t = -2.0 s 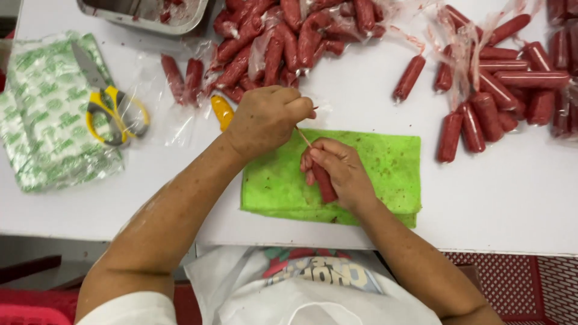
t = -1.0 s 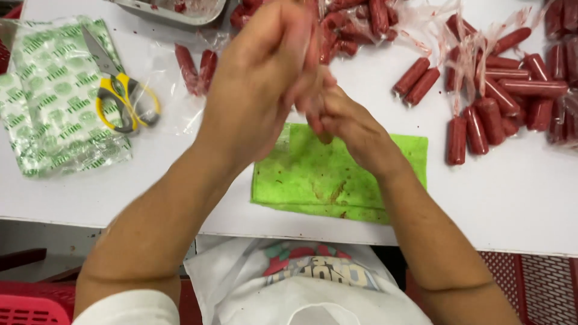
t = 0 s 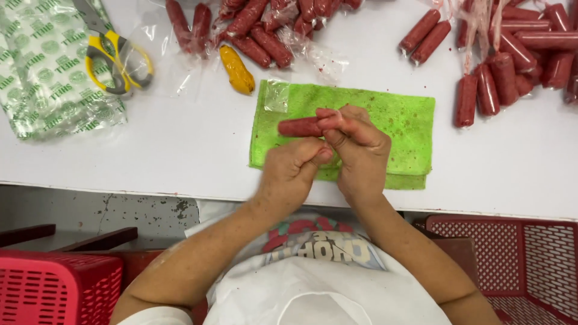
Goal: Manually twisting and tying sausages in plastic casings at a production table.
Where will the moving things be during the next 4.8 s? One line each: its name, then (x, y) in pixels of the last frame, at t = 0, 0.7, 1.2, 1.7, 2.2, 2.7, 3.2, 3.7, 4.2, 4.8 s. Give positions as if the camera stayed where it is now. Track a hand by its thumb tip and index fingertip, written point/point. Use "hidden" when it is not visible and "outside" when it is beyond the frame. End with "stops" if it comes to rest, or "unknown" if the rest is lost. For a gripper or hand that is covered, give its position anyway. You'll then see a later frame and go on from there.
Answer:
red sausage in plastic casing: (303, 127) (317, 136) (319, 145) (410, 108) (456, 54) stops
red sausage in plastic casing: hidden hidden hidden hidden outside (356, 117) (330, 231) (320, 109) (331, 132) (333, 135)
left hand: (330, 149)/(330, 156) (328, 155)/(314, 129) (322, 134)/(329, 142) outside outside (202, 44)/(290, 7) (333, 201)/(337, 198) (325, 126)/(329, 129) (340, 146)/(320, 133) (348, 124)/(355, 123)
right hand: (323, 127)/(322, 122) (312, 134)/(317, 121) (310, 136)/(308, 123) (413, 65)/(398, 78) outside (359, 111)/(357, 122) (375, 239)/(365, 235) (345, 130)/(344, 133) (339, 144)/(329, 135) (333, 132)/(329, 123)

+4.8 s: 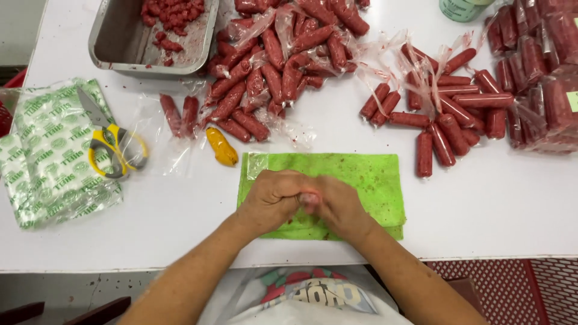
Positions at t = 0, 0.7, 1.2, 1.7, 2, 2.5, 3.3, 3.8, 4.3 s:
red sausage in plastic casing: (309, 201) (423, 110) (427, 120) stops
red sausage in plastic casing: hidden hidden (324, 136) (300, 205) (317, 208) (321, 298) (311, 209) (311, 201) (312, 220)
right hand: (308, 199)/(306, 188) (418, 105)/(412, 77) (321, 63)/(322, 85) (308, 180)/(309, 200) (316, 206)/(309, 208) (331, 308)/(325, 316) (309, 214)/(306, 214) (291, 201)/(307, 178) (300, 197)/(293, 213)

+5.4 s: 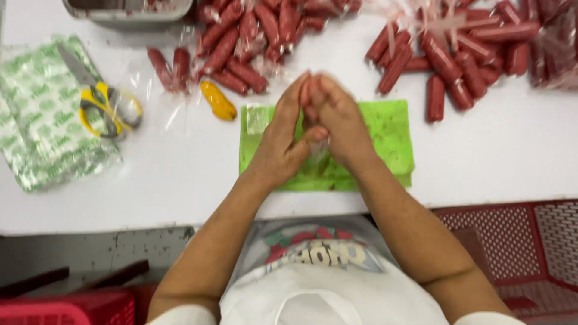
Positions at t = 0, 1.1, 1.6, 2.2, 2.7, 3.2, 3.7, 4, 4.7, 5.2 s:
red sausage in plastic casing: (311, 108) (335, 137) (332, 243) (292, 122) (325, 164) (323, 163) (331, 157) (321, 184) (401, 116) (401, 116)
red sausage in plastic casing: hidden hidden hidden hidden hidden hidden hidden hidden (257, 42) (271, 150)
left hand: (323, 130)/(306, 78) (215, 190)/(309, 101) (310, 236)/(301, 227) (318, 140)/(313, 152) (321, 144)/(306, 150) (331, 177)/(318, 148) (320, 150)/(323, 149) (290, 128)/(298, 128) outside/(251, 7) (264, 70)/(291, 87)
right hand: (311, 87)/(308, 103) (322, 141)/(313, 145) (333, 251)/(327, 252) (306, 117)/(304, 114) (319, 168)/(317, 166) (313, 150)/(317, 141) (315, 150)/(315, 143) (301, 160)/(296, 176) (247, 34)/outside (288, 129)/(290, 134)

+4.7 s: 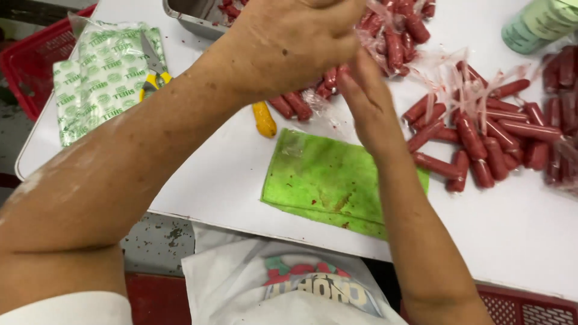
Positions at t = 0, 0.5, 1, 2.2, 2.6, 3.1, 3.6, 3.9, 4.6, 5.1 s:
red sausage in plastic casing: (332, 77) (315, 165) (298, 238) (334, 184) (341, 191) (343, 174) (330, 210) (410, 173) (448, 124) (448, 124)
red sausage in plastic casing: hidden hidden hidden hidden hidden hidden hidden hidden (336, 162) (340, 188)
left hand: (343, 42)/(336, 50) (337, 101)/(351, 121) (301, 220)/(305, 239) (332, 162)/(320, 173) (345, 223)/(335, 184) (329, 184)/(309, 145) (334, 138)/(331, 148) (337, 53)/(338, 48) (332, 165)/(335, 147) (356, 136)/(375, 111)
right hand: (336, 69)/(341, 30) (334, 155)/(333, 161) (302, 220)/(306, 218) (339, 184)/(337, 185) (338, 198)/(334, 196) (322, 171)/(339, 151) (323, 184)/(314, 196) (407, 134)/(397, 145) (387, 106)/(367, 117) (367, 150)/(358, 144)

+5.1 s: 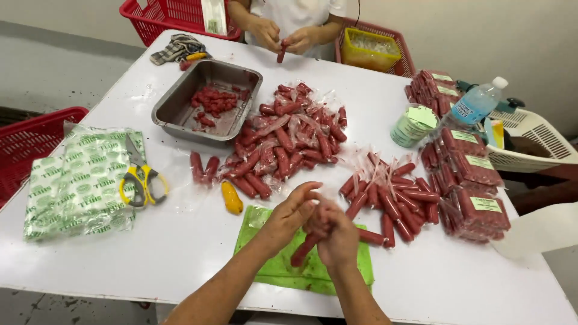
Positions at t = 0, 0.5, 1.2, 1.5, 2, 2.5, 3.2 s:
red sausage in plastic casing: (304, 248) (295, 228) (260, 216) (242, 233) (213, 200) (235, 158) (286, 299)
left hand: (312, 202)/(322, 185) (301, 234)/(290, 240) (262, 223)/(271, 178) (246, 247)/(263, 231) (209, 209)/(220, 207) (231, 149)/(236, 144) unknown
right hand: (321, 215)/(313, 211) (329, 219)/(312, 188) (274, 204)/(260, 207) (283, 190)/(280, 178) (283, 54)/(288, 68) (242, 176)/(241, 180) (282, 291)/(278, 282)

